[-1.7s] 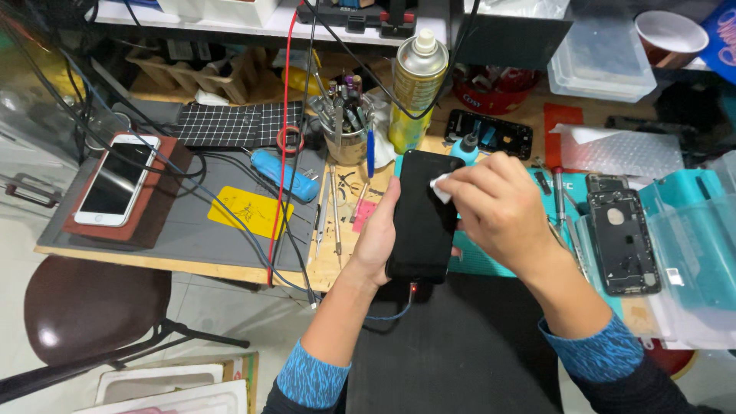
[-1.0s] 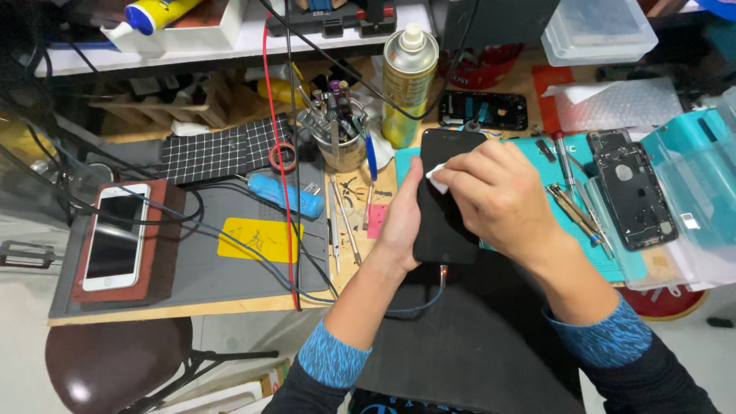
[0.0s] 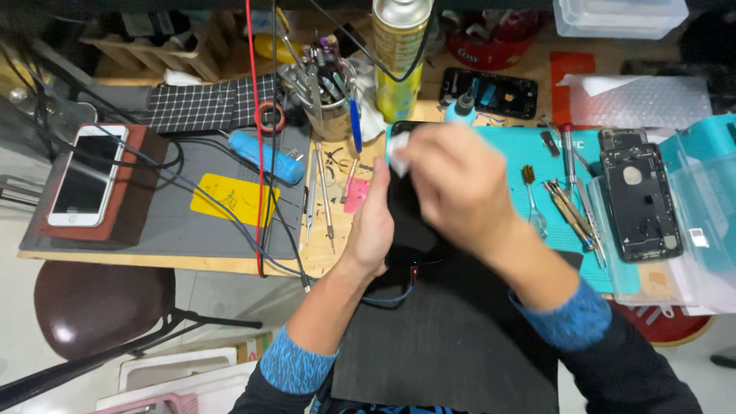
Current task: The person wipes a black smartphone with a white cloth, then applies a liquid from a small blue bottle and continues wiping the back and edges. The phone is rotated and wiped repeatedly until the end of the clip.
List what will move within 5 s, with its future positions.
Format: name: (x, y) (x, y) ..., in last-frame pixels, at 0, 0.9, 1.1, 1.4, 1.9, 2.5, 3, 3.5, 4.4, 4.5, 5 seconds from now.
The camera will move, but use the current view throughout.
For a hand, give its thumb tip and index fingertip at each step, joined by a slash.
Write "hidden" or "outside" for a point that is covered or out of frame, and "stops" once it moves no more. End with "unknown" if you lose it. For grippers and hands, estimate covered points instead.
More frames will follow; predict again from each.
black smartphone: (416, 193) (411, 204) (406, 201) (387, 184) (363, 177) (355, 168) (360, 158) (352, 162) (363, 167) (374, 173) (402, 198)
white cloth: (399, 153) (419, 147) (422, 143) (382, 222) (435, 180) (399, 194) (378, 225) (411, 182) (450, 168) (427, 186) (426, 123)
left hand: (376, 161)/(425, 158) (379, 182)/(411, 190) (372, 182)/(410, 174) (341, 157)/(408, 153) (304, 148)/(375, 125) (304, 149)/(382, 132) (300, 152)/(371, 126) (294, 151)/(370, 122) (301, 138)/(380, 117) (314, 138)/(401, 125) (354, 157)/(430, 161)
right hand: (415, 165)/(403, 154) (427, 154)/(424, 143) (426, 153)/(421, 141) (399, 226)/(389, 221) (442, 182)/(438, 170) (401, 212)/(394, 201) (399, 220)/(387, 207) (408, 201)/(398, 188) (466, 179)/(457, 167) (450, 204)/(434, 192) (446, 138)/(433, 128)

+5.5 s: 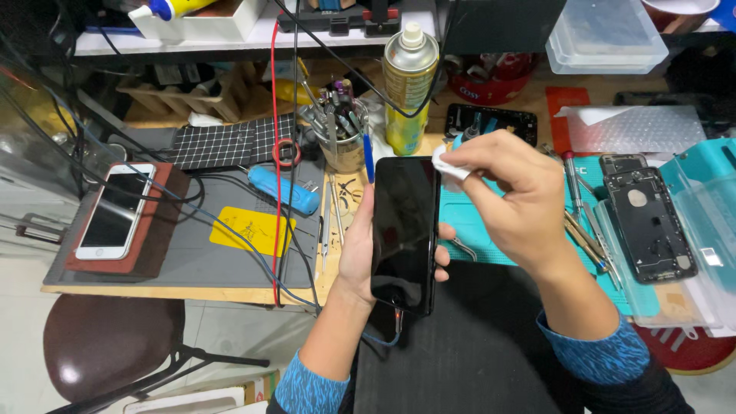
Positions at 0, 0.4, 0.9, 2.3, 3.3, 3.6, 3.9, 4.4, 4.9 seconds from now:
black smartphone: (405, 233) (408, 245) (435, 211) (430, 212) (434, 212) (433, 223) (434, 224) (432, 232) (429, 224)
white cloth: (450, 166) (456, 155) (470, 173) (460, 176) (523, 203) (489, 230) (487, 234) (482, 213) (481, 230)
left hand: (364, 186)/(432, 191) (365, 195)/(442, 215) (415, 243)/(436, 190) (419, 250)/(420, 185) (427, 244)/(428, 188) (445, 262)/(420, 187) (446, 266)/(421, 187) (434, 277)/(423, 195) (436, 270)/(419, 188)
right hand: (463, 177)/(452, 163) (472, 155)/(460, 142) (487, 180)/(478, 166) (472, 190)/(470, 171) (498, 194)/(513, 187) (471, 238)/(479, 224) (470, 241)/(475, 229) (473, 216)/(475, 208) (468, 237)/(470, 225)

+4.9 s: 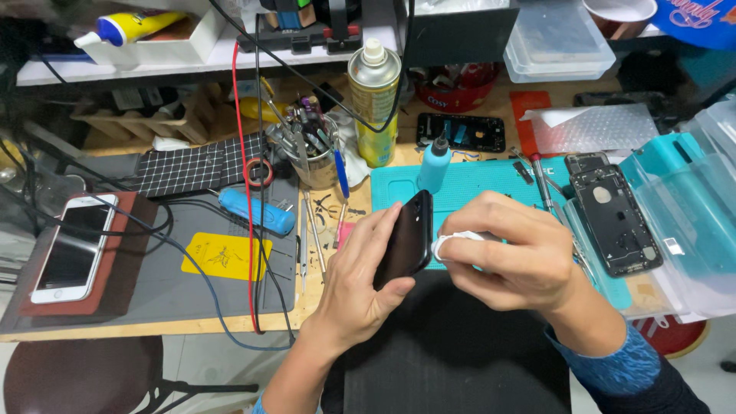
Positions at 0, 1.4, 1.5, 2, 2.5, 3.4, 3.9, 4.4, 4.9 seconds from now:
black smartphone: (405, 239) (392, 236) (394, 235) (412, 233) (415, 232) (423, 236) (414, 241) stops
white cloth: (455, 243) (513, 204) (503, 209) (447, 228) (454, 230) (441, 230) (438, 236) (442, 229) (451, 235)
left hand: (415, 286)/(393, 203) (399, 281)/(382, 201) (404, 277)/(382, 199) (427, 271)/(391, 200) (423, 264)/(402, 206) (412, 251)/(423, 233) (418, 262)/(409, 228) (418, 261)/(411, 220) (423, 270)/(390, 206)
right hand: (444, 249)/(444, 239) (529, 188)/(514, 196) (524, 194)/(509, 201) (452, 240)/(455, 224) (446, 238)/(454, 226) (447, 235)/(446, 225) (463, 247)/(444, 236) (447, 232)/(448, 226) (446, 241)/(452, 231)

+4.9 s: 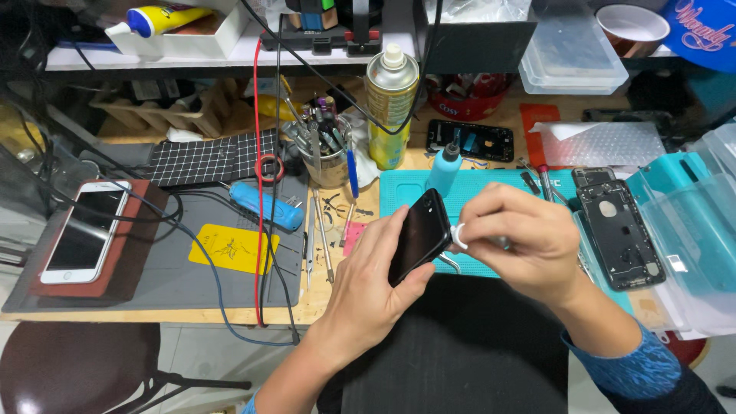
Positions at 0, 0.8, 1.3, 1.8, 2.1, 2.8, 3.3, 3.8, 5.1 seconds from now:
black smartphone: (420, 237) (414, 240) (414, 242) (407, 239) (395, 221) (408, 212) (411, 213) (406, 221) (393, 232)
white cloth: (461, 236) (432, 251) (446, 237) (466, 224) (475, 248) (435, 249) (439, 246) (443, 272) (440, 287)
left hand: (431, 268)/(402, 205) (437, 276)/(396, 210) (434, 279)/(396, 211) (436, 282)/(392, 205) (420, 248)/(365, 178) (432, 239)/(366, 174) (418, 235)/(375, 177) (392, 240)/(375, 183) (375, 225)/(384, 186)
right hand: (456, 241)/(462, 232) (451, 279)/(437, 250) (461, 247)/(452, 235) (470, 219)/(469, 211) (497, 235)/(487, 226) (452, 240)/(452, 220) (443, 236)/(446, 216) (448, 258)/(443, 251) (443, 266)/(434, 263)

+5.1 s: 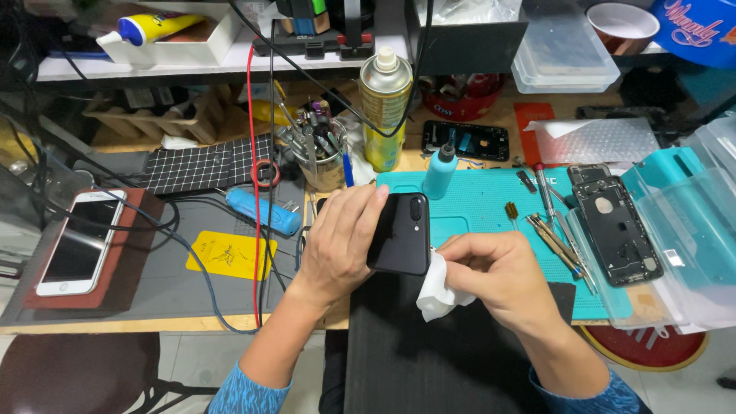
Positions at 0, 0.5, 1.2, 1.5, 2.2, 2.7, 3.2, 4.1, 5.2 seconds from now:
black smartphone: (391, 233) (395, 242) (394, 238) (396, 244) (376, 198) (365, 215) (393, 259) (395, 257) (402, 259)
white cloth: (439, 287) (449, 276) (445, 278) (447, 266) (476, 226) (454, 234) (477, 254) (459, 243) (462, 265)
left hand: (373, 227)/(381, 188) (383, 238)/(396, 197) (382, 237)/(391, 196) (383, 239)/(395, 200) (405, 238)/(370, 153) (386, 273)/(390, 206) (401, 301)/(409, 224) (394, 283)/(408, 220) (399, 285)/(415, 224)
right hand: (442, 266)/(433, 263) (453, 253)/(446, 248) (449, 256)/(444, 252) (449, 244)/(447, 243) (485, 213)/(476, 200) (463, 231)/(462, 208) (459, 250)/(476, 238) (446, 245)/(446, 231) (443, 258)/(445, 247)

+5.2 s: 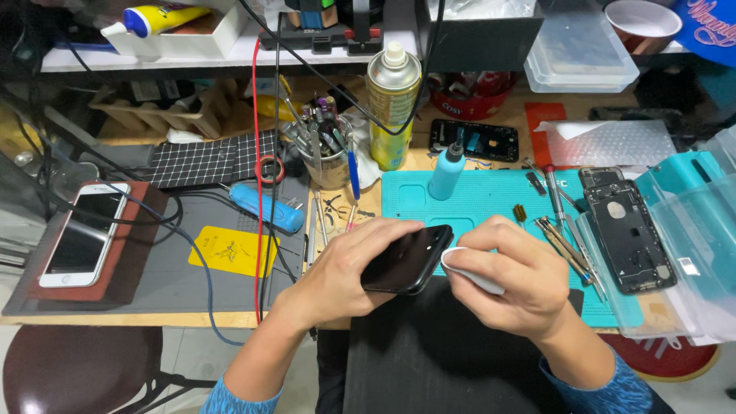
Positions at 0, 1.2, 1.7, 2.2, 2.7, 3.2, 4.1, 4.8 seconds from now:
black smartphone: (406, 260) (336, 221) (347, 231) (336, 225) (344, 219) (342, 219) (334, 206) (330, 209)
white cloth: (468, 269) (470, 238) (436, 227) (434, 229) (421, 244) (397, 252) (396, 273) (441, 257)
left hand: (401, 287)/(419, 225) (351, 246)/(373, 192) (323, 205)/(363, 213) (312, 194)/(358, 192) (294, 180)/(358, 190) (284, 175)/(349, 190) (351, 192)/(290, 155) (328, 185)/(331, 175)
right hand: (448, 261)/(451, 249) (462, 219)/(455, 214) (442, 206)/(429, 204) (439, 208)/(427, 206) (427, 242)/(418, 227) (412, 248)/(401, 232) (389, 264)/(391, 254) (449, 236)/(440, 233)

